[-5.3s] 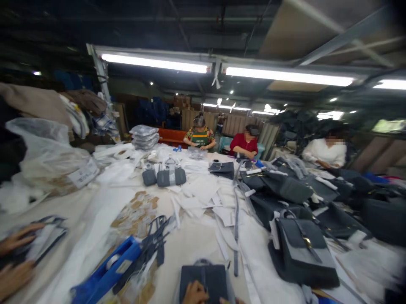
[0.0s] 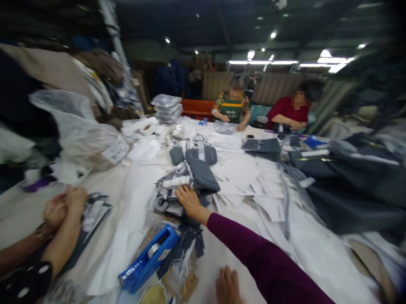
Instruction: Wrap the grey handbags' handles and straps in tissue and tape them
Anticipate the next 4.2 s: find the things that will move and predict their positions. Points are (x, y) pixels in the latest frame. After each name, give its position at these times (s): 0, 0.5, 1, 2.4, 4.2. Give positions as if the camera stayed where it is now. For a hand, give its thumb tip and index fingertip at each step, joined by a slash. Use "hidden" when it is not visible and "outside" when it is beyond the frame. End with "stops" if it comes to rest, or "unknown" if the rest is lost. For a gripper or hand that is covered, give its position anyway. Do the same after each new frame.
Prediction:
left hand: (239, 293)/(236, 273) (244, 293)/(243, 283) (257, 299)/(257, 296) outside outside
right hand: (180, 198)/(177, 197) outside outside outside outside

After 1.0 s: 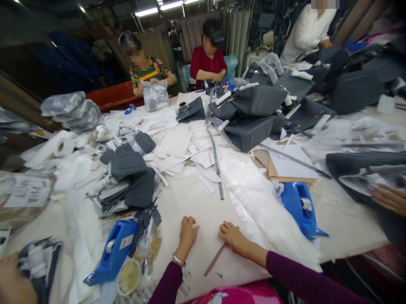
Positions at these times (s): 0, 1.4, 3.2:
narrow paper strip: (216, 258) (201, 248) outside
left hand: (196, 228)/(195, 226) (209, 249)/(213, 250) (116, 302)/(119, 298)
right hand: (226, 241)/(222, 242) (216, 243)/(217, 249) outside

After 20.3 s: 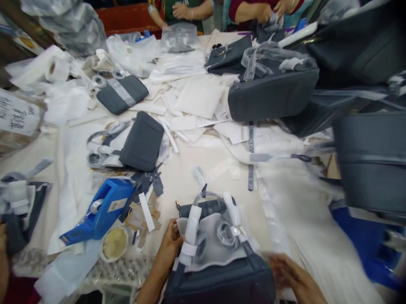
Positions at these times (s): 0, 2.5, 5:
grey handbag with gold zipper: (216, 266) (190, 295) (225, 301)
left hand: (190, 234)/(183, 224) (177, 278)/(183, 273) unknown

